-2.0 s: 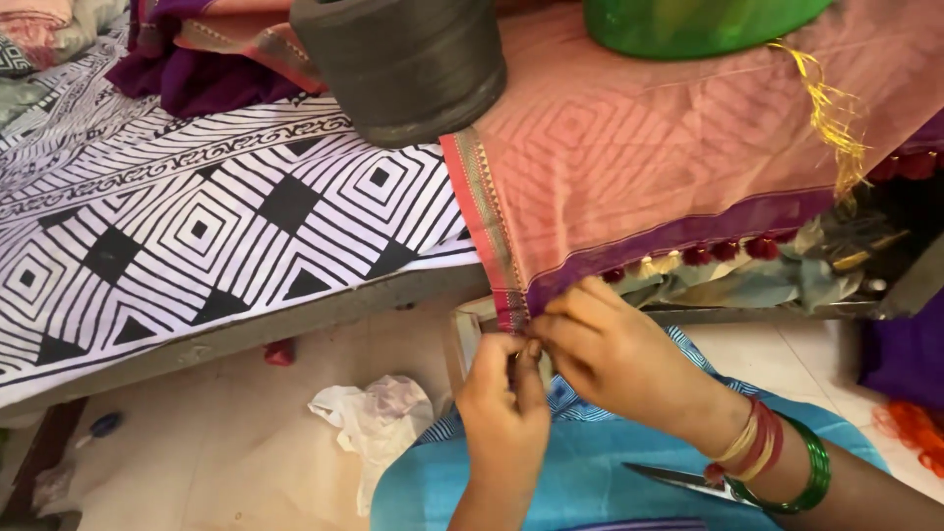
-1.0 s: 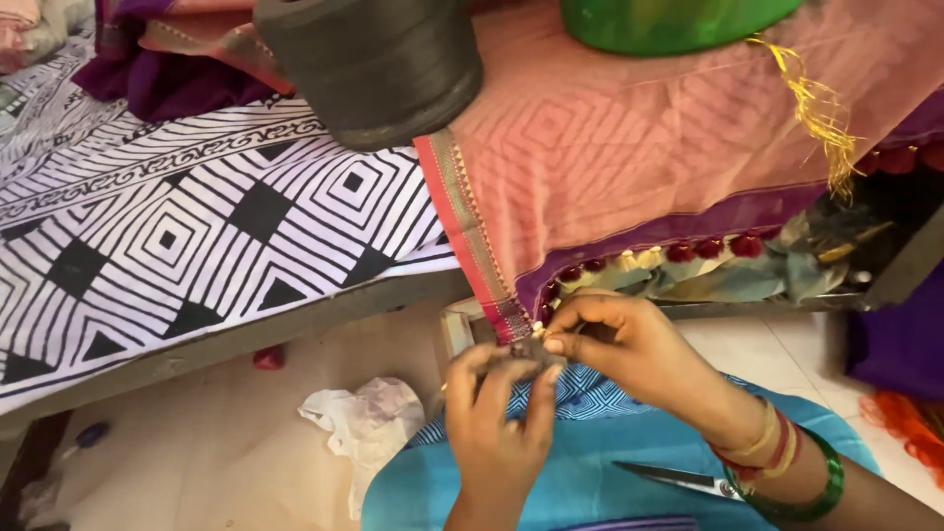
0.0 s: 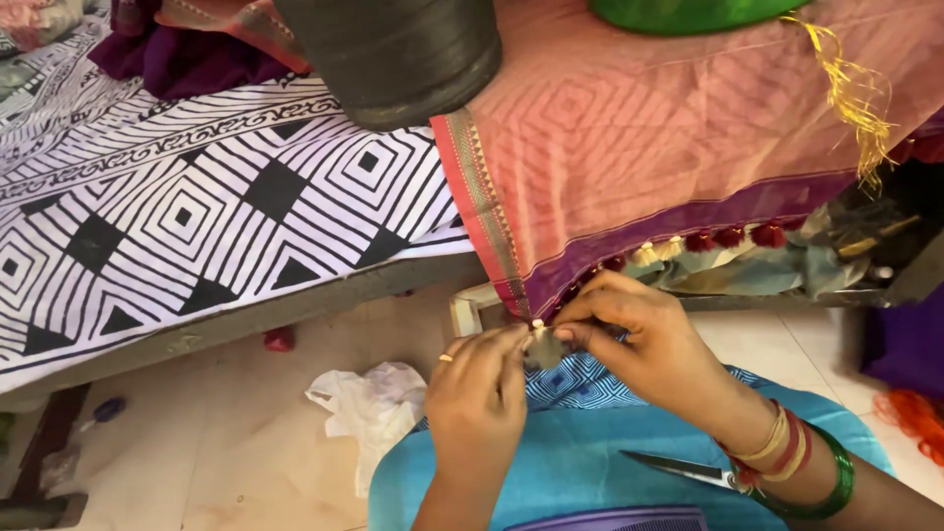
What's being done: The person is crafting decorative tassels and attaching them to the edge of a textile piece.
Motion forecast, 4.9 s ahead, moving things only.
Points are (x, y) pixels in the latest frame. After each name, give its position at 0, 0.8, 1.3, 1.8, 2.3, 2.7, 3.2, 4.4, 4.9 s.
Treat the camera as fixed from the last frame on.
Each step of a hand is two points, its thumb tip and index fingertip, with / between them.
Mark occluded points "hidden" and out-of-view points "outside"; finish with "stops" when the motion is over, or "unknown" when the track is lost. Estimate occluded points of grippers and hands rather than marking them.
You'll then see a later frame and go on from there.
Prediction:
cream tassel: (540, 333) (516, 323) (527, 334) (530, 335) (538, 333) (534, 328) hidden (543, 347) (536, 337)
cream thread bundle with needle: (544, 353) (519, 340) (536, 362) (541, 359) (541, 354) hidden hidden (552, 358) hidden
left hand: (515, 349)/(522, 330) (498, 329)/(498, 334) (510, 338)/(509, 339) (514, 340)/(510, 341) (521, 325)/(515, 334) (521, 335)/(520, 331) (537, 338)/(537, 334) (516, 338)/(514, 344) (541, 372)/(538, 364)
right hand: (569, 333)/(560, 321) (593, 327)/(567, 313) (566, 329)/(554, 314) (568, 332)/(562, 316) (576, 337)/(571, 330) (583, 341)/(572, 330) (554, 326)/(544, 304) (572, 337)/(572, 333) (566, 387)/(556, 379)

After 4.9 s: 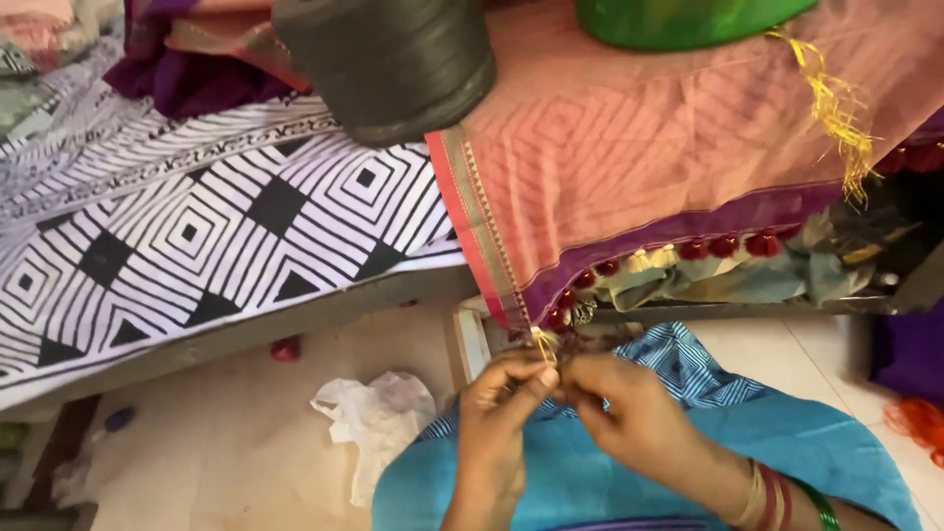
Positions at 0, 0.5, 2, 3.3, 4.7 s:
black-handled scissors: (728, 497) (738, 505) (676, 399) (700, 391) (747, 360)
pink saree with purple border: (652, 150) (665, 171) (650, 187) (654, 177) (665, 170)
cream tassel: (541, 342) (533, 345) (505, 354) (514, 346) (543, 361)
left hand: (546, 377)/(543, 368) (534, 365)/(532, 358) (499, 355)/(494, 360) (515, 350)/(515, 347) (542, 323)/(551, 303)
right hand: (571, 392)/(561, 383) outside/(777, 514) (732, 471)/(743, 441) (769, 454)/(773, 429) (826, 451)/(804, 388)

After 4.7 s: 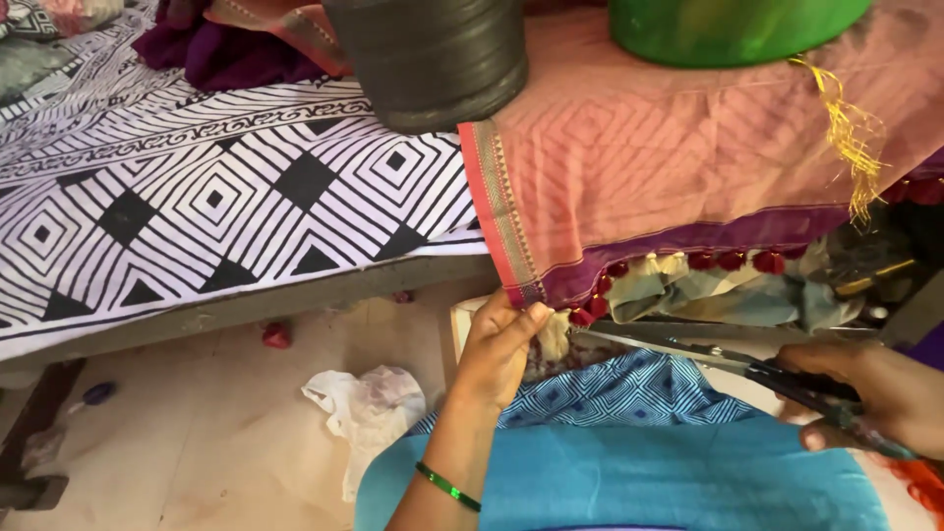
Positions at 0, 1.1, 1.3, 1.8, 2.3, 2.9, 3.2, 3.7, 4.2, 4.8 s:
black-handled scissors: (730, 360) (624, 318) (622, 317) (620, 318) (701, 492) (651, 525) (651, 525) (651, 525) (651, 525) hidden
pink saree with purple border: (679, 155) (672, 150) (668, 148) (669, 152) (663, 151) (663, 151) (663, 151) (677, 153) (688, 155) (709, 163)
cream tassel: (553, 326) (534, 310) (537, 310) (534, 310) (531, 295) (531, 295) (531, 295) (557, 339) (529, 330) (527, 318)
cream thread bundle with needle: (553, 347) (539, 346) (544, 349) (544, 350) (514, 347) (531, 348) (556, 336) (615, 376) hidden hidden
left hand: (545, 306)/(554, 289) (536, 330)/(551, 327) (537, 330)/(552, 326) (535, 332)/(549, 328) (502, 329)/(517, 329) (509, 322)/(523, 316) (530, 325)/(531, 310) (540, 335)/(524, 326) (511, 323)/(498, 327) (579, 310)/(565, 283)
right hand: (797, 447)/(781, 391) (683, 398)/(681, 325) (675, 399)/(676, 323) (679, 396)/(676, 326) outside/(782, 505) (566, 358)/(549, 357) (585, 325)/(580, 310) (606, 337)/(593, 343) (585, 356)/(582, 366) (779, 505)/(766, 478)

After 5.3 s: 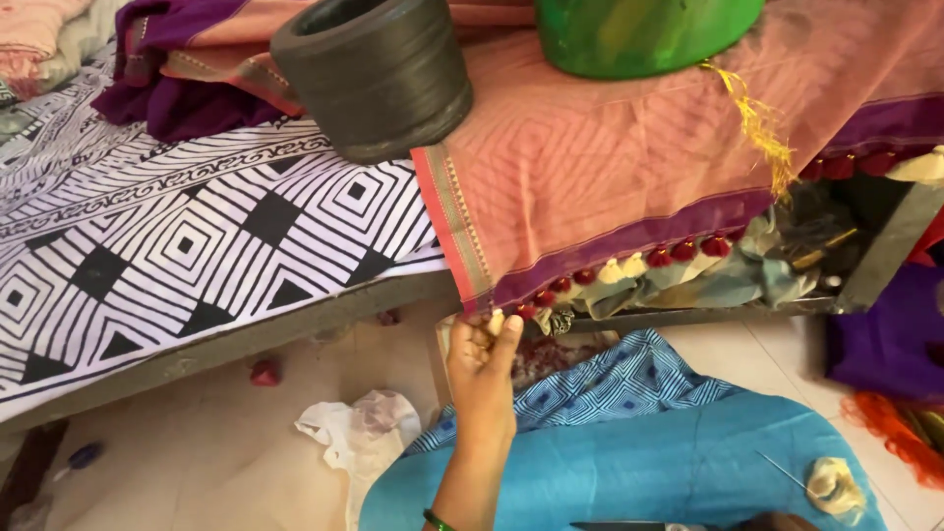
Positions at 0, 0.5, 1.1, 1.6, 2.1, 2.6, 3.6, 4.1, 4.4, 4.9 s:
black-handled scissors: hidden (763, 521) (719, 379) (707, 355) (647, 345) (647, 350) (689, 345) (651, 349) (665, 356) (682, 352)
pink saree with purple border: (625, 156) (617, 152) (633, 163) (640, 169) (642, 170) (633, 169) stops
cream tassel: (496, 322) (505, 302) (534, 301) (546, 279) (553, 287) (554, 294) (542, 270) (555, 287) (557, 295) (556, 301)
left hand: (515, 322)/(498, 306) (473, 297)/(485, 278) (513, 322)/(523, 290) (544, 300)/(557, 285) (553, 310)/(562, 299) (548, 312)/(559, 299) (537, 288)/(552, 279) (545, 301)/(556, 291) (550, 294)/(561, 293) (554, 298)/(558, 293)

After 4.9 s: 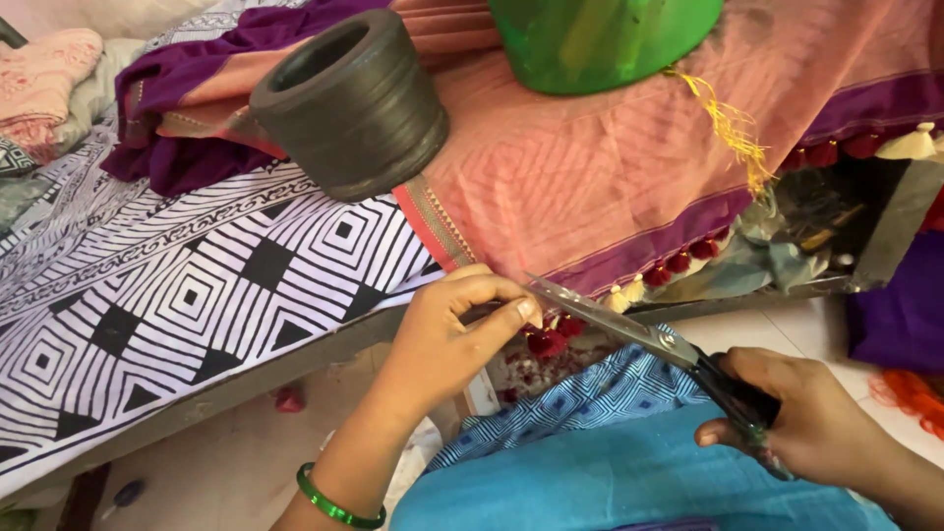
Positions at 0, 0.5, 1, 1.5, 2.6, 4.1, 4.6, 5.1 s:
black-handled scissors: (674, 347) (682, 344) (684, 337) (679, 331) (668, 309) (674, 308) (669, 323) (665, 340)
cream tassel: (534, 314) (525, 321) (526, 291) (503, 278) (522, 289) (530, 296) (513, 283) (525, 302)
left hand: (528, 312)/(533, 306) (524, 317)/(529, 313) (523, 313)/(529, 302) (516, 296)/(521, 290) (527, 305)/(537, 296) (523, 302)/(532, 294) (506, 293)/(523, 289) (511, 301)/(527, 303)
right hand: (699, 442)/(730, 408) (711, 437)/(734, 396) (709, 424)/(739, 395) (716, 427)/(739, 380) (700, 396)/(730, 362) (705, 396)/(724, 361) (718, 414)/(727, 361) (681, 428)/(704, 384)

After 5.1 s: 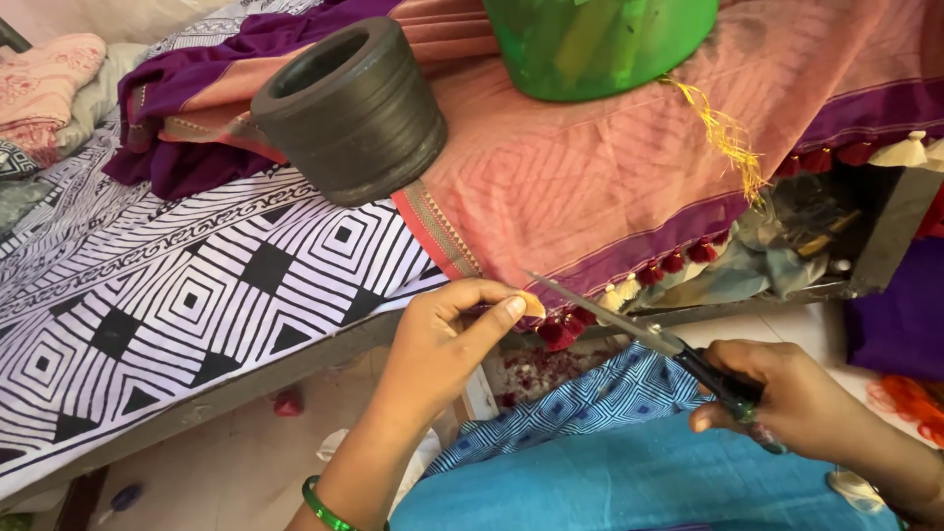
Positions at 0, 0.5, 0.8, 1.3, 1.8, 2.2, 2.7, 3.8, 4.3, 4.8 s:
black-handled scissors: (670, 344) (698, 489) (686, 522) (686, 522) (686, 522) (686, 522) outside hidden hidden (714, 333)
pink saree with purple border: (597, 180) (585, 178) (568, 176) (598, 180) (584, 165) (580, 178) (580, 164) (571, 158) (579, 160) (589, 163)
cream tassel: (529, 305) (513, 355) (495, 349) (507, 350) (497, 353) (490, 355) (513, 345) hidden (521, 351) (524, 353)
left hand: (516, 303)/(532, 306) (437, 320)/(454, 323) (462, 342)/(467, 326) (482, 336)/(481, 337) (470, 339)/(470, 346) (446, 333)/(456, 334) (494, 328)/(498, 318) (522, 320)/(493, 293) (510, 332)/(520, 330) (520, 350)/(524, 342)
right hand: (686, 433)/(708, 388) outside/(757, 493) (740, 434)/(718, 392) (595, 379)/(586, 361) (582, 452)/(580, 440) (633, 441)/(616, 416) outside/(761, 523) unknown

